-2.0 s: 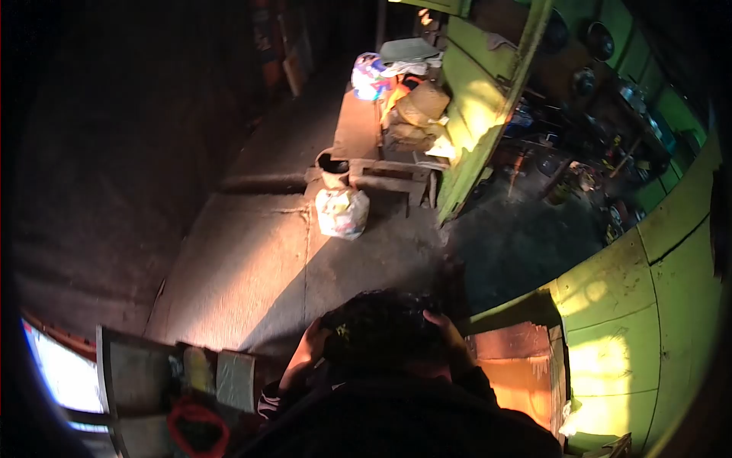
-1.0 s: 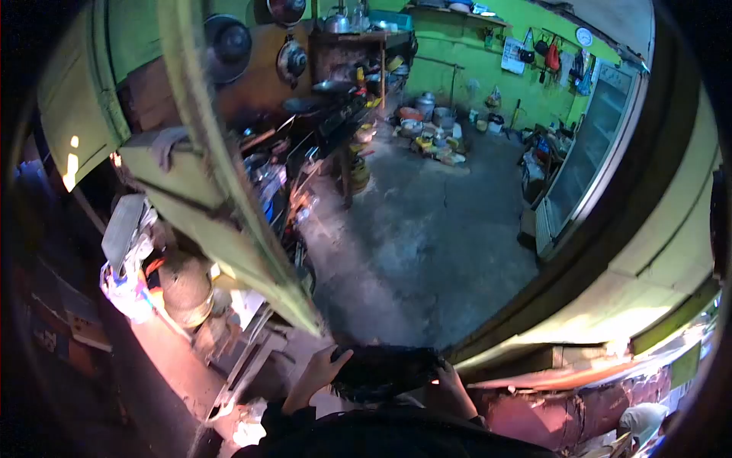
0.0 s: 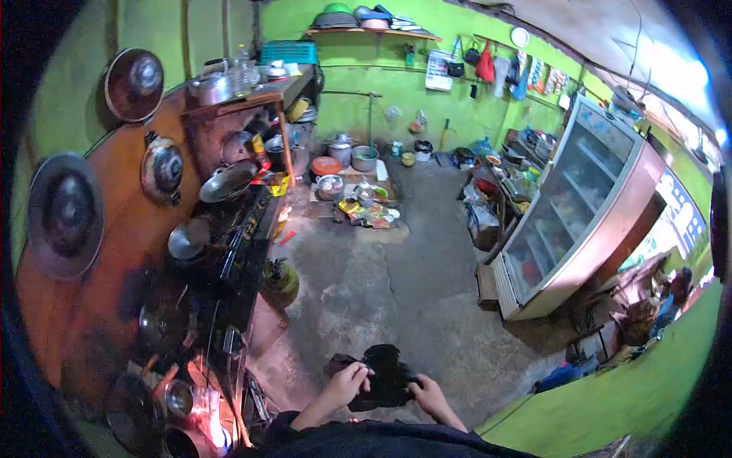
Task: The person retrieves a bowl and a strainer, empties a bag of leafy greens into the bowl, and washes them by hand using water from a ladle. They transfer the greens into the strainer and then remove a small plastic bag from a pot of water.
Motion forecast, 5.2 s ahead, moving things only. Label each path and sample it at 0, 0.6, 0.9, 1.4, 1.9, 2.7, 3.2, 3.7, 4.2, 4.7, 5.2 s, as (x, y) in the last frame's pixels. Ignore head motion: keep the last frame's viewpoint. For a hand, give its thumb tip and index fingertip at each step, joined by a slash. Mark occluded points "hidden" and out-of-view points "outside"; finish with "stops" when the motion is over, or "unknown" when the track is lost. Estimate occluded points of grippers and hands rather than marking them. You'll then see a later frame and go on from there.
black plastic bag: (380, 378) (427, 257) (439, 209) (454, 138) (456, 122) (408, 96) (398, 96) (398, 96) (392, 101) (367, 103) (346, 101)
left hand: (366, 371)/(370, 375) (422, 251)/(429, 259) (431, 203)/(439, 216) (460, 136)/(464, 142) (450, 120)/(453, 123) (410, 96)/(413, 100) (406, 93)/(403, 95) (402, 94)/(402, 98) (396, 98)/(395, 102) (370, 102)/(372, 103) (354, 98)/(356, 100)
right hand: (408, 384)/(409, 384) (438, 253)/(436, 254) (443, 205)/(440, 205) (463, 151)/(461, 153) (481, 97)/(476, 90) (422, 77)/(417, 76) (376, 89)/(374, 88) (368, 96)/(367, 95) (370, 114)/(368, 115) (317, 92)/(313, 96) (301, 99)/(300, 99)

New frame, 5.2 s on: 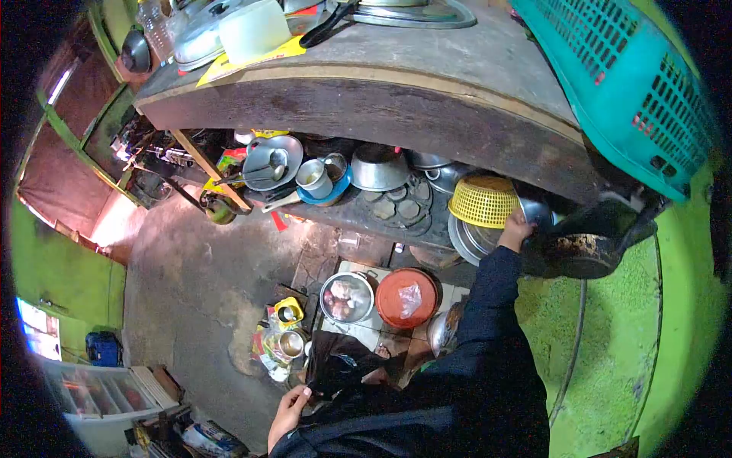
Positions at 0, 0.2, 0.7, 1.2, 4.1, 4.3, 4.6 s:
black plastic bag: (337, 364) (339, 364) (331, 372) (309, 374) hidden hidden hidden
large steel bowl: (533, 210) (537, 210) (528, 205) (467, 202) hidden (314, 342) (280, 366)
turquoise colander: hidden hidden hidden hidden hidden (319, 345) (289, 364)
pink strainer with handle: hidden hidden hidden (393, 149) hidden (388, 148) (395, 294)
left hand: (306, 388)/(312, 396) (315, 388)/(320, 394) (305, 388)/(313, 393) (265, 389)/(285, 381) unknown
right hand: (539, 223)/(529, 216) (544, 220)/(531, 212) (522, 211)/(516, 201) (478, 236)/(478, 221) (447, 122)/(445, 119) (417, 183)/(413, 181) (404, 343)/(401, 333)

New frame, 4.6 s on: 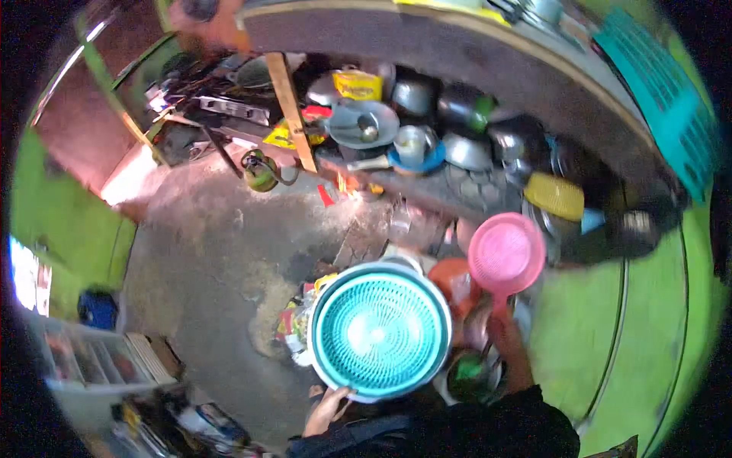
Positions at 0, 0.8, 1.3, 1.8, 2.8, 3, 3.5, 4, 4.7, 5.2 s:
black plastic bag: hidden (338, 400) (344, 388) (363, 385) (400, 378) (402, 379) (399, 396) stops
large steel bowl: (380, 332) (401, 396) (410, 365) (412, 367) (415, 362) stops
turquoise colander: (379, 333) (401, 395) (410, 365) (412, 366) (419, 349) (420, 351) (417, 361) (509, 328) stops
pink strainer with handle: (507, 254) (512, 372) (455, 304) (457, 286) stops
metal tap handle: hidden (581, 428) (581, 428) (581, 428) (581, 428) (581, 428) (581, 428) (581, 428) (581, 428) (612, 417)
left hand: (345, 387)/(346, 384) (364, 419)/(368, 418) (387, 385)/(389, 381) (393, 379)/(396, 379) (402, 378)/(396, 374) (399, 390)/(402, 388) (395, 409)/(393, 410) (397, 409)/(390, 409) (399, 408)/(397, 411) (402, 399)/(400, 405)
right hand: (501, 308)/(495, 300) (490, 392)/(482, 391) (457, 329)/(461, 326) (452, 307)/(463, 301) (421, 371)/(419, 366) (417, 376)/(420, 367) (416, 378)/(415, 371) (506, 353)/(506, 346) (501, 354)/(497, 351) (612, 415)/(620, 411)

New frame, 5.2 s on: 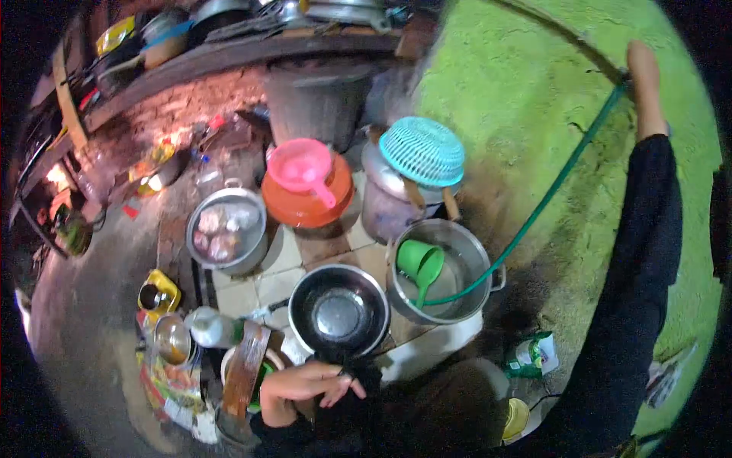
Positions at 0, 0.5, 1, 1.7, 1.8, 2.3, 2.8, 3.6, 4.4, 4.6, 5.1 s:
black plastic bag: (349, 372) (331, 366) (315, 351) (357, 305) (361, 287) (331, 312) (333, 329) (331, 313) (362, 307) (358, 312) (352, 320)
leafy greens: hidden hidden hidden hidden hidden hidden hidden (321, 346) (315, 338) (321, 350) (309, 330)
left hand: (346, 378)/(359, 393) (336, 369)/(334, 379) (347, 377)/(351, 382) (325, 351)/(331, 359) (319, 332)/(323, 332) (341, 353)/(334, 350) (312, 337)/(298, 331) (285, 307)/(280, 303) (306, 335)/(300, 330) (304, 337)/(309, 337) (330, 331)/(333, 325)
right hand: (634, 48)/(632, 42) (622, 58)/(626, 45) (389, 316)/(385, 318) (371, 321)/(369, 320) (380, 293)/(378, 291) (366, 319)/(361, 307) (363, 363)/(372, 344) (387, 282)/(394, 284) (384, 286)/(387, 273) (390, 287)/(389, 273) (390, 273)/(379, 288)

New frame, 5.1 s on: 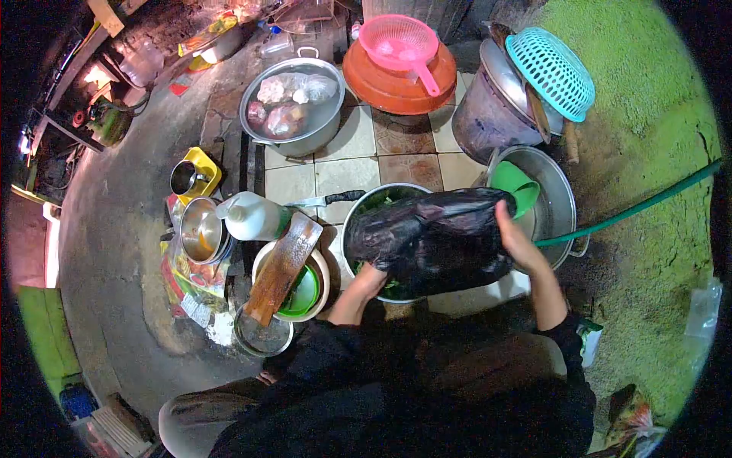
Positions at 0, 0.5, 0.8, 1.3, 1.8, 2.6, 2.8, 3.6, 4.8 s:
black plastic bag: (432, 240) (413, 249) (403, 250) (400, 261) (496, 228) (427, 248) (429, 298) (60, 359) outside
left hand: (401, 247)/(404, 240) (413, 249)/(416, 239) (387, 232)/(390, 222) (409, 247)/(409, 234) (404, 281)/(413, 268) (410, 269)/(401, 255) (441, 291)/(440, 282) (77, 375)/(54, 352) outside
right hand: (502, 199)/(475, 211) (454, 223)/(459, 215) (449, 243)/(466, 211) (440, 267)/(438, 231) (590, 192)/(579, 182) (444, 299)/(432, 266) (442, 296)/(433, 262) (273, 306)/(263, 298) (240, 335)/(245, 332)

